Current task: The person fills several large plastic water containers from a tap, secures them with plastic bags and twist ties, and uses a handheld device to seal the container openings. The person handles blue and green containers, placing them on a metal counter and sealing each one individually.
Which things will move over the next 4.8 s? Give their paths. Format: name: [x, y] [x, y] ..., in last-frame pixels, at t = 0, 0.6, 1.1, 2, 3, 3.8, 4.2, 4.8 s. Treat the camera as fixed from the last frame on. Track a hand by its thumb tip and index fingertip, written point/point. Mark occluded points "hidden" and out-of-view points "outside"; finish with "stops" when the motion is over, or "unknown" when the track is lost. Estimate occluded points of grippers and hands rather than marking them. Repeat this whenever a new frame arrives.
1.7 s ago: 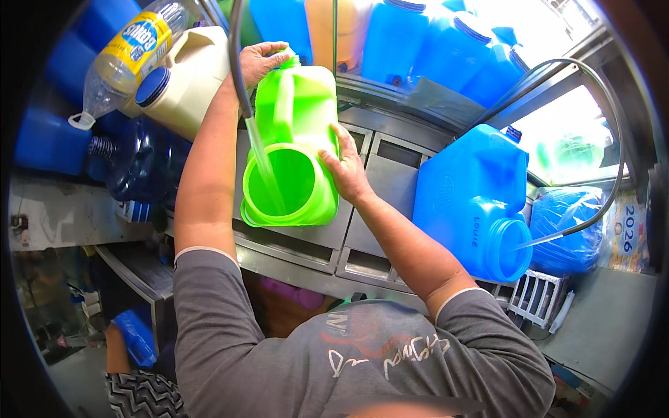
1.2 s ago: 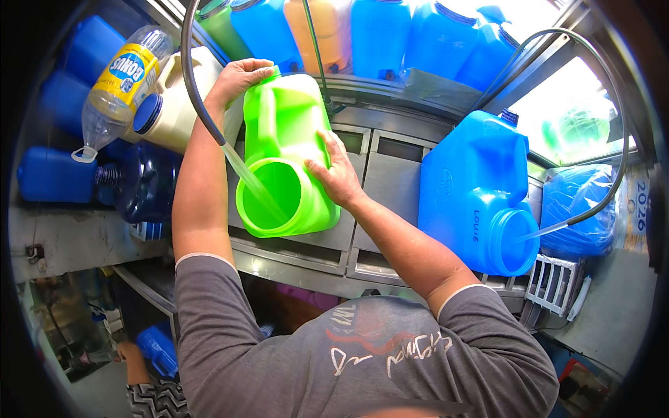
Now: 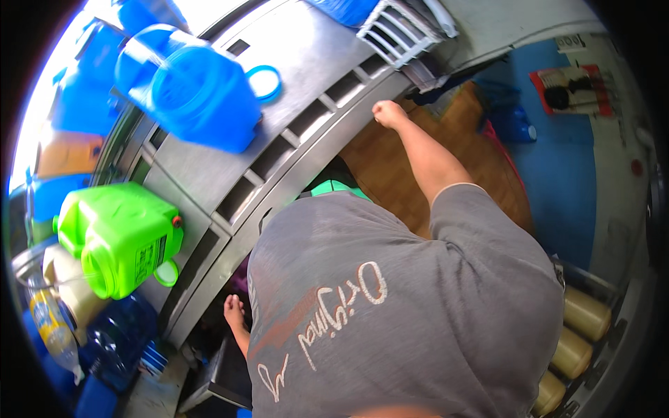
purple plastic shrink seal: hidden hidden hidden [420, 68] [206, 216] [185, 219] [194, 219] [186, 225]
left hand: [235, 296]/[232, 294] [264, 247]/[258, 248] [283, 243]/[271, 248] [299, 229]/[288, 232] [207, 225]/[211, 223] [195, 226]/[200, 226] [196, 222]/[199, 223] [191, 224]/[192, 224]
right hand: [377, 113]/[375, 113] [427, 70]/[426, 72] [417, 67]/[420, 66] [423, 66]/[417, 65] [206, 210]/[210, 207] [186, 216]/[185, 211] [192, 216]/[187, 212] [382, 67]/[384, 62]

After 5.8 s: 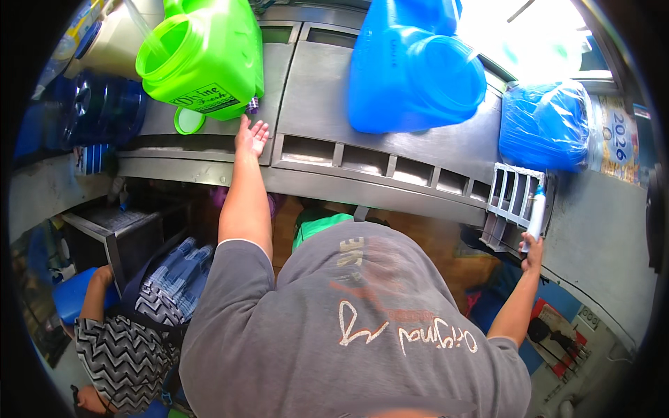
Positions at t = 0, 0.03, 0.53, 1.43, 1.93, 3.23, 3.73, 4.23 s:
white heat gun with blue nozzle: [535, 217] [529, 215] [321, 149] [278, 115] [280, 121] [280, 125] [279, 124] [262, 143]
left hand: [243, 115]/[249, 120] [243, 113]/[250, 119] [248, 100]/[263, 101] [251, 99]/[258, 100] [248, 97]/[256, 100] [244, 99]/[258, 102] [244, 115]/[256, 122] [262, 151]/[259, 145]
right hand: [528, 232]/[531, 232] [521, 232]/[524, 231] [347, 166]/[339, 154] [286, 139]/[292, 119] [289, 147]/[295, 127] [291, 142]/[292, 131] [284, 155]/[294, 130] [260, 177]/[272, 159]

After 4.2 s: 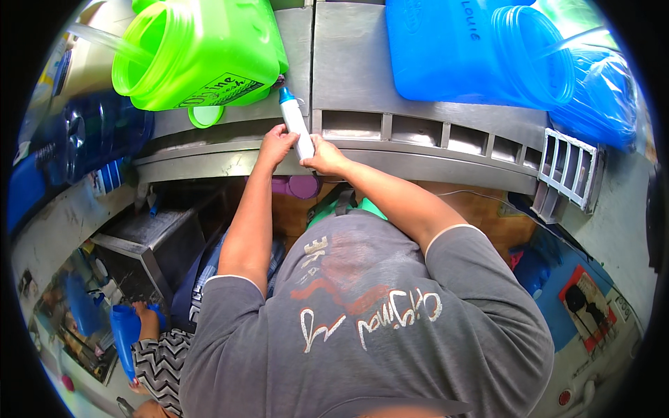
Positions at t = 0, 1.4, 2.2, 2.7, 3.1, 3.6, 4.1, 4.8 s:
white heat gun with blue nozzle: [297, 125] [325, 90] [599, 196] [601, 191] stops
left hand: [298, 134]/[293, 126] [284, 98]/[267, 74] [396, 104]/[353, 41] [521, 103]/outside [512, 85]/outside [523, 91]/[471, 0] [527, 112]/[480, 12] [520, 120]/[464, 21]
right hand: [301, 164]/[311, 141] [342, 103]/[333, 100] [598, 220]/[596, 208] [591, 187]/[596, 185] [560, 107]/[560, 89] [517, 50]/[495, 21] [470, 3]/outside outside

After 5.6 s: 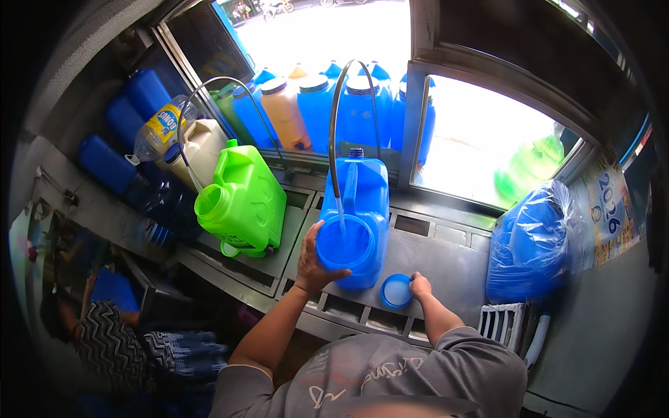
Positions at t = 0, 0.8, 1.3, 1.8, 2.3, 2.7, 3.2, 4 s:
large blue screw cap: [397, 292] [282, 341] [290, 361] [298, 357] [312, 334] [328, 320] [327, 288] [322, 274]
white round inner lid: [397, 292] [338, 315] [278, 332] [283, 328] [294, 315] [305, 305] [300, 273] [301, 266]
left hand: [352, 274]/[318, 223] [271, 314]/[313, 302] [282, 312]/[290, 304] [267, 310]/[306, 291] [298, 328]/[317, 281] [302, 335]/[311, 270] [300, 316]/[298, 255] [312, 324]/[303, 260]
right hand: [410, 284]/[412, 279] [292, 348]/[297, 303] [299, 343]/[307, 305] [308, 353]/[312, 301] [314, 346]/[317, 288] [323, 346]/[318, 285] [406, 194]/[408, 186] [381, 182]/[380, 181]

